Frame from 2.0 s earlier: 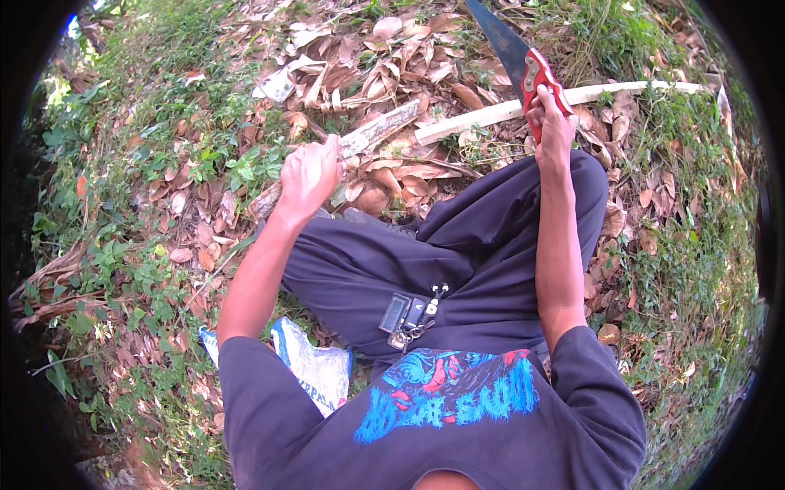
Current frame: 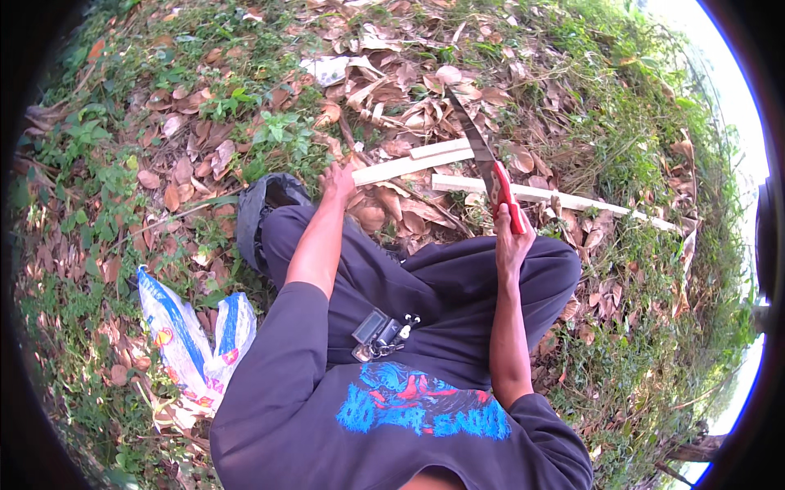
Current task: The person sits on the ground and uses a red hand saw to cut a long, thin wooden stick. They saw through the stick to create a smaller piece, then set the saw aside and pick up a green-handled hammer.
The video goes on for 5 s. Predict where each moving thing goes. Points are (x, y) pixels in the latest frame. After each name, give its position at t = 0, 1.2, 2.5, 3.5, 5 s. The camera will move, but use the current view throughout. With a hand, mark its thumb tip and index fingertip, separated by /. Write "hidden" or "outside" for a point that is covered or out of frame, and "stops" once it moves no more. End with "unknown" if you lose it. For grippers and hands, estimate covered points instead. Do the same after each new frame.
red-handled hand saw: (487, 165) (483, 210) (460, 212) (460, 220) (476, 220)
medium-length pale wooden stick: (399, 167) (407, 161) (423, 171) stops
left hand: (351, 186)/(350, 167) (351, 169)/(350, 163) (358, 174)/(359, 164) (363, 178)/(361, 163) (367, 181)/(361, 165)
right hand: (504, 206)/(501, 207) (494, 256)/(490, 256) (463, 252)/(461, 256) (466, 261)/(465, 270) (491, 265)/(484, 265)

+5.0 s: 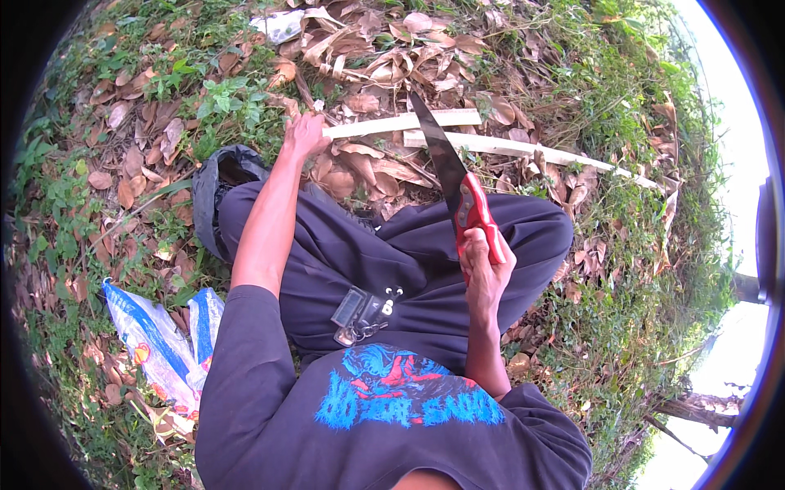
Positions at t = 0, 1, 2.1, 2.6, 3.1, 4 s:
red-handled hand saw: (456, 181) (601, 213) outside outside (438, 487) (422, 464)
left hand: (327, 140)/(319, 124) (320, 120)/(318, 112) (334, 90)/(333, 84) (330, 100)/(328, 95) (330, 110)/(328, 104) (317, 113)/(315, 109)
right hand: (477, 231)/(468, 232) (612, 277)/(599, 268) outside outside outside/(427, 486) (443, 488)/(436, 486)

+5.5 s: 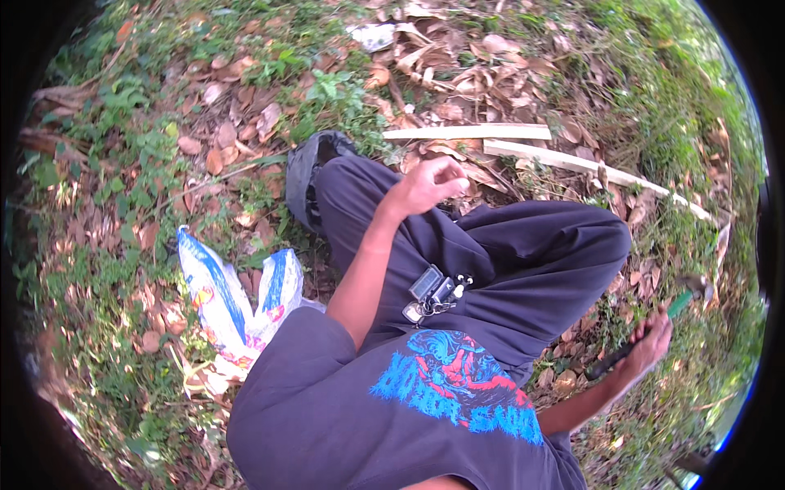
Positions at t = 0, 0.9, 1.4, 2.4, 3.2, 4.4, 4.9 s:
green-handled claw hammer: (662, 318) (361, 177) (320, 234) (313, 244) (313, 233) (512, 177) (573, 217)
small metal nail: hidden hidden hidden hidden hidden (506, 194) (566, 225)
left hand: (463, 186)/(463, 180) (370, 192)/(376, 200) (325, 226)/(334, 246) (332, 222)/(336, 237) (331, 217)/(336, 232) (465, 163)/(462, 153) (442, 143)/(441, 131)
right hand: (665, 315)/(660, 305) (488, 217)/(487, 221) (367, 164)/(363, 164) (320, 170)/(310, 166) (366, 151)/(374, 155) (513, 202)/(511, 200) (570, 233)/(567, 230)

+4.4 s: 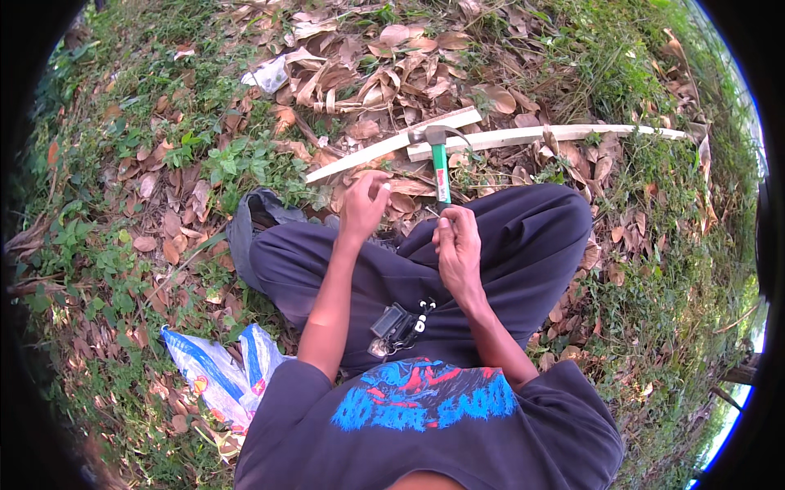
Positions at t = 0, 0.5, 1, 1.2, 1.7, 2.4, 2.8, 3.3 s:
green-handled claw hammer: (442, 184) (525, 202) (522, 192) (524, 191) (522, 191) stops
medium-length pale wooden stick: (392, 143) (391, 141) (361, 151) stops
short wooden piece: (410, 187) (410, 187) (410, 187) (410, 187) (410, 187) (410, 187) (410, 200) (375, 156)
small metal nail: (433, 213) (511, 225) (511, 219) (511, 217) (507, 217) (501, 218) stops
left hand: (387, 187)/(383, 174) (369, 162)/(364, 150) (347, 132)/(343, 124) (379, 316)/(476, 352) (473, 450)/(527, 487) (395, 199)/(398, 177) (398, 204)/(386, 196) (354, 173)/(352, 149)
right hand: (443, 221)/(441, 218) (519, 232)/(514, 230) (516, 227)/(511, 226) (517, 224)/(511, 223) (513, 224)/(509, 223) (508, 224)/(504, 223) stops

